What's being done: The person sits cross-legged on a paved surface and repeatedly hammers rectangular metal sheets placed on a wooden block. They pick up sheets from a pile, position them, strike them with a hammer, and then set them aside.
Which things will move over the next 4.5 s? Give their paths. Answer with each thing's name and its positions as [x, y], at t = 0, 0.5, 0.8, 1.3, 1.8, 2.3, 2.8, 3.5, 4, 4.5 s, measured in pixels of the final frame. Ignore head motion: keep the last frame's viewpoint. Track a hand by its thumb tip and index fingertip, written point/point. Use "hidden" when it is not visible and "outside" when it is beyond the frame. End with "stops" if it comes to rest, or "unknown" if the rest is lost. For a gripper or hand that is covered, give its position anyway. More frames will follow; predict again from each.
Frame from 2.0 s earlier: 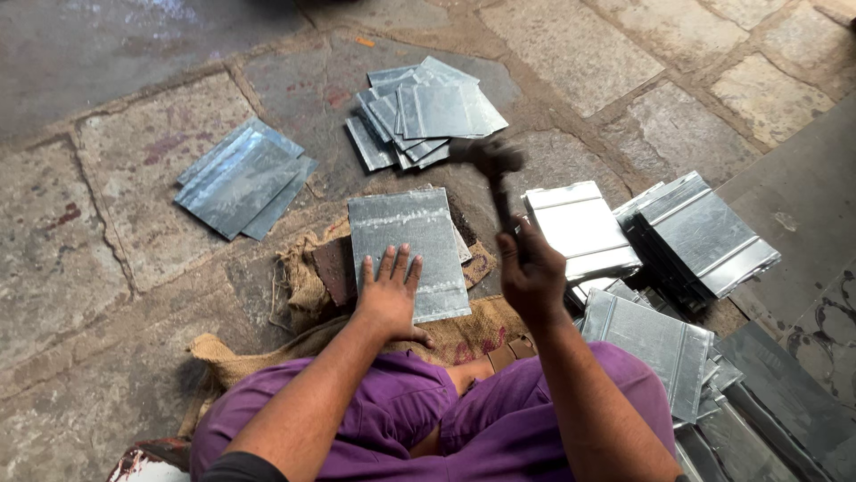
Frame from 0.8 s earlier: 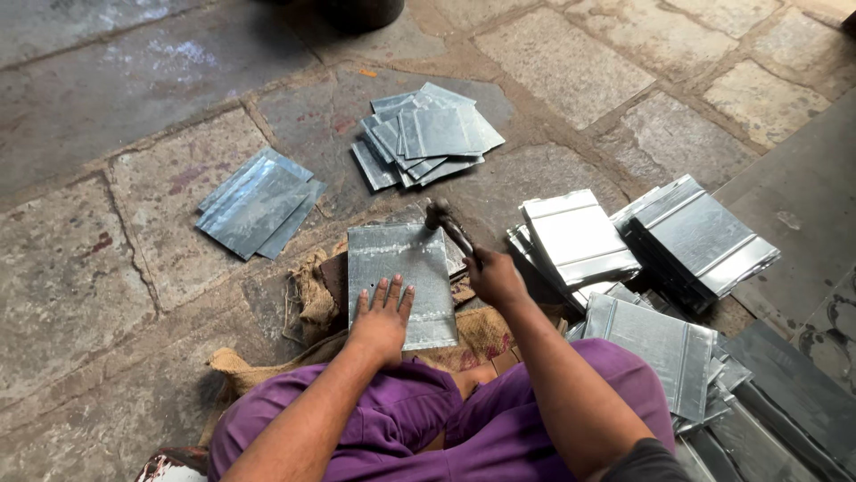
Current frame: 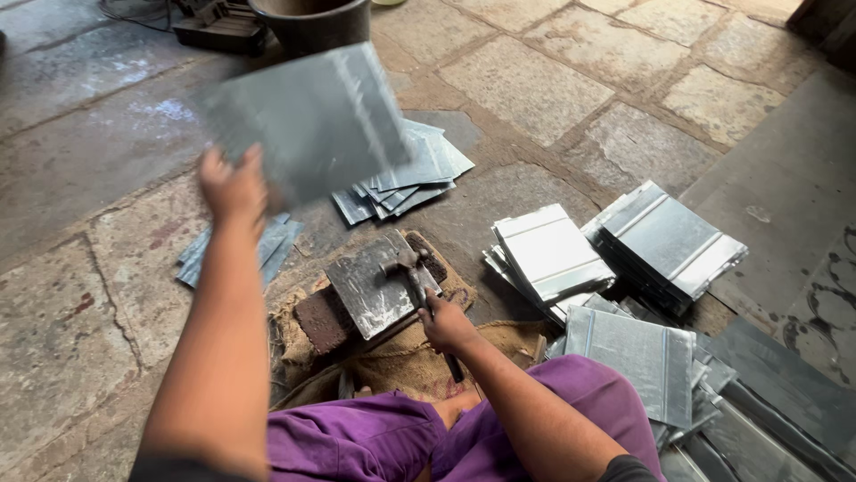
hammer: [423, 293] [415, 298] [423, 295] [420, 298] [420, 298] [420, 298] [420, 298] [419, 285] [419, 284] [606, 256]
flattened metal sheet: [308, 127] [393, 161] stops
ridged metal sheet: [630, 361] [630, 361] [630, 361] [630, 361] [614, 350] [615, 333] [369, 291] [279, 305] [300, 301] [298, 305]
left hand: [254, 148]/[213, 146] [320, 223]/[319, 239] [421, 230]/[411, 243] [441, 274]/[426, 284] [450, 301]/[432, 309] [379, 324]/[367, 333] [292, 290]/[340, 308] [227, 310]/[230, 310] [249, 301]/[253, 307] [251, 298]/[255, 309]
right hand: [419, 310]/[429, 290] [416, 302]/[430, 276] [428, 303]/[437, 281] [458, 274]/[469, 259] [628, 300]/[648, 286] [680, 296]/[707, 276] [457, 321]/[446, 317] [421, 303]/[431, 288] [426, 309]/[430, 312] [492, 313]/[489, 301]

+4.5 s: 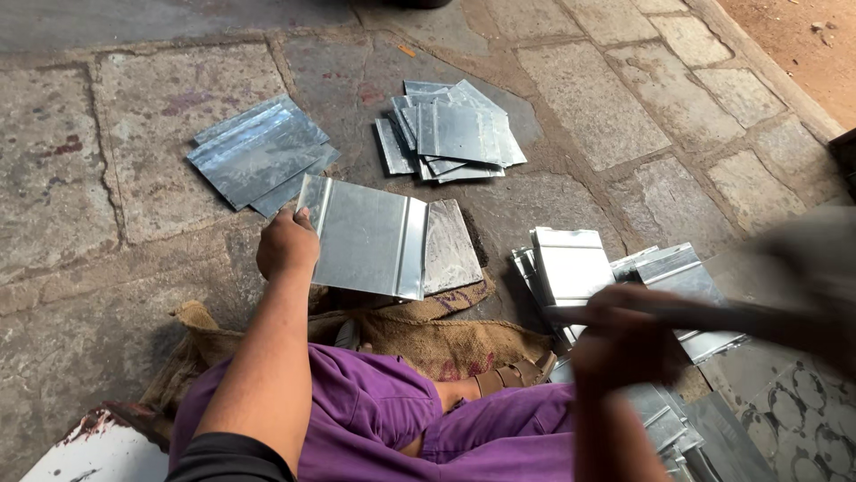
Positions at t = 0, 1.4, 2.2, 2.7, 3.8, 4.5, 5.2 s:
hammer: [742, 319] [505, 262] [500, 258] [484, 271] [700, 294] [544, 243] [462, 246]
ridged metal sheet: [361, 237] [378, 237] [393, 239] [389, 237] [393, 249] stops
left hand: [302, 209]/[298, 222] [305, 206]/[303, 211] [307, 203]/[304, 206] [310, 205]/[307, 213] [311, 212]/[308, 219] [306, 220]/[299, 227] [298, 219]/[292, 227]
right hand: [582, 324]/[583, 312] [498, 290]/[500, 290] [494, 291]/[501, 291] [477, 283]/[476, 285] [603, 296]/[605, 276] [512, 260]/[515, 252] [467, 263]/[474, 249]

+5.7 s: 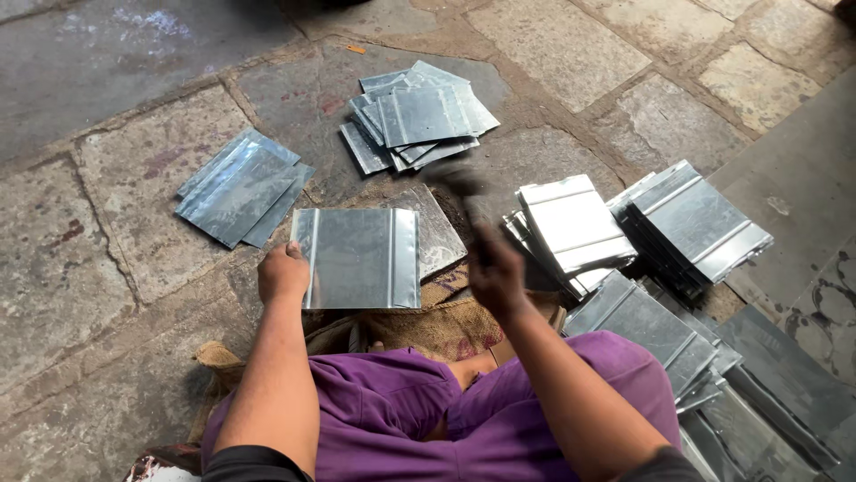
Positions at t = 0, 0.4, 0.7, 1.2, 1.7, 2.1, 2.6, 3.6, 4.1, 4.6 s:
hammer: [475, 214] [511, 189] [464, 236] [458, 227] [459, 234] [451, 252] [472, 248] [490, 210] [449, 263] [455, 260]
ridged metal sheet: [354, 258] [361, 259] [363, 253] [358, 251] [358, 254] [359, 251] [363, 250] [353, 237] [339, 233] [338, 233]
left hand: [293, 245]/[296, 254] [299, 243]/[300, 250] [296, 241]/[301, 250] [294, 241]/[296, 247] [294, 242]/[294, 251] [296, 244]/[298, 252] [305, 234]/[307, 244] [312, 237]/[297, 248] [304, 237]/[284, 252] [300, 235]/[280, 241]
right hand: [466, 243]/[468, 226] [497, 242]/[500, 218] [466, 261]/[468, 246] [463, 250]/[464, 241] [463, 257]/[468, 245] [466, 273]/[467, 261] [478, 267]/[483, 267] [490, 248]/[494, 236] [461, 277]/[463, 255] [457, 278]/[458, 260]

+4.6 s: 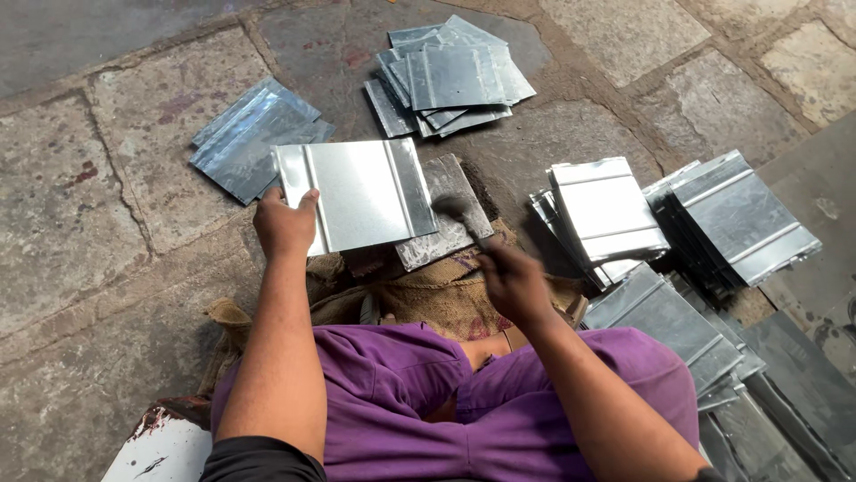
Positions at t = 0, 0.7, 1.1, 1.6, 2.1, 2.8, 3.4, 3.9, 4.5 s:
hammer: [477, 234] [490, 209] [467, 229] [469, 227] [470, 224] [519, 193] [548, 224] [550, 233] [480, 223]
ridged metal sheet: [356, 195] [355, 197] [356, 200] [360, 199] [360, 204] [366, 208] stops
right hand: [478, 253]/[481, 234] [486, 235]/[492, 217] [471, 247]/[477, 232] [472, 247]/[479, 232] [474, 241]/[476, 232] [517, 239]/[523, 215] [527, 243]/[525, 225] [531, 241]/[537, 219] [485, 242]/[488, 221]

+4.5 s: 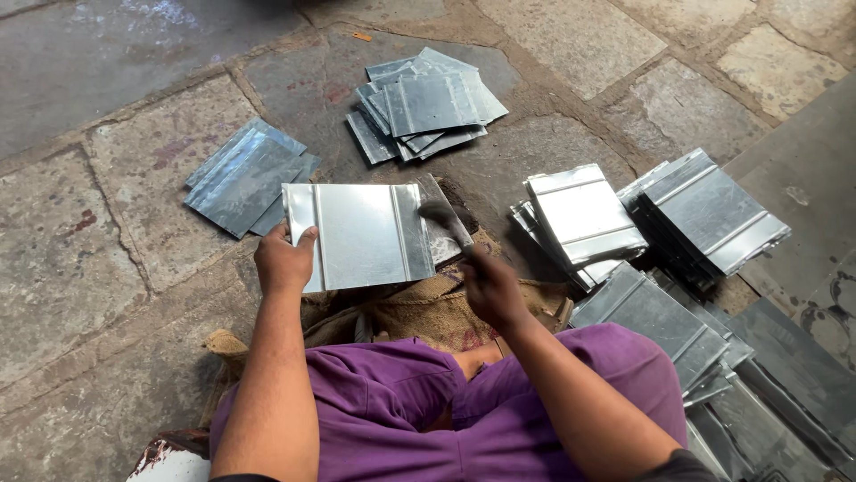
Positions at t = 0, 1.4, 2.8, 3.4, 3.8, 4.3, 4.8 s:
hammer: [461, 237] [533, 224] [477, 196] [507, 191] [472, 192] [472, 195] [480, 207]
ridged metal sheet: [358, 237] [363, 242] [360, 257] [365, 257] [365, 257] [368, 253] [374, 262]
left hand: [315, 231]/[301, 233] [317, 234]/[303, 238] [315, 246]/[300, 249] [317, 245]/[302, 248] [319, 247]/[303, 252] [325, 247]/[306, 249] [346, 251]/[297, 228]
right hand: [468, 254]/[469, 235] [513, 239]/[514, 223] [482, 237]/[486, 214] [500, 231]/[500, 217] [479, 230]/[480, 212] [477, 234]/[477, 222] [490, 238]/[485, 238]

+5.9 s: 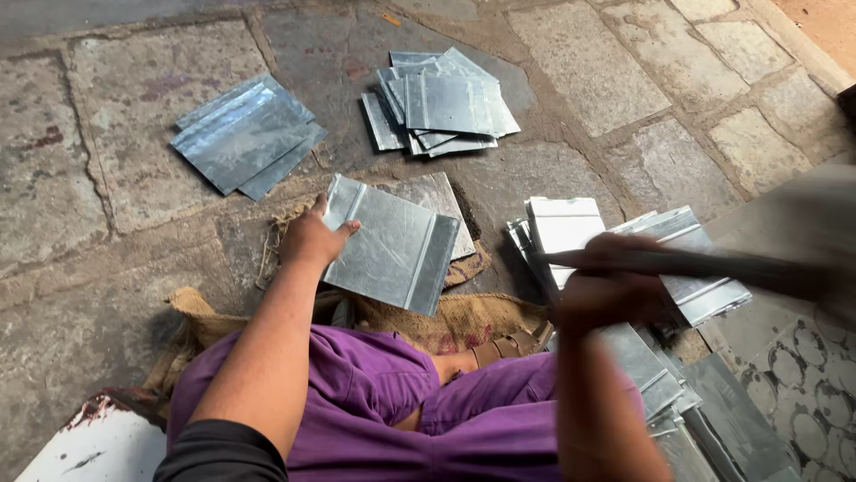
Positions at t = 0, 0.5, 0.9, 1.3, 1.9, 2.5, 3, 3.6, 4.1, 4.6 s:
hammer: [722, 268] [748, 231] [472, 221] [709, 292] [735, 306] [730, 289] [644, 174] [580, 169] [471, 217] [467, 238]
ridged metal sheet: [388, 245] [387, 246] [381, 243] [382, 242] [386, 239] [386, 237] [387, 228] [387, 225] [381, 220] [391, 221]
left hand: [361, 226]/[320, 192] [358, 224]/[325, 207] [354, 218]/[308, 201] [355, 222]/[313, 212] [359, 217]/[315, 209] [348, 215]/[323, 218] [344, 211]/[325, 219] [344, 210]/[326, 216] [337, 203]/[323, 210] [345, 207]/[325, 210]
right hand: [588, 257]/[577, 254] [697, 259]/[683, 240] [479, 252]/[474, 253] [539, 263]/[530, 257] [597, 283]/[589, 268] [680, 287]/[663, 264] [607, 242]/[599, 230] [538, 244]/[553, 244] [472, 254]/[475, 243] [476, 256]/[475, 245]

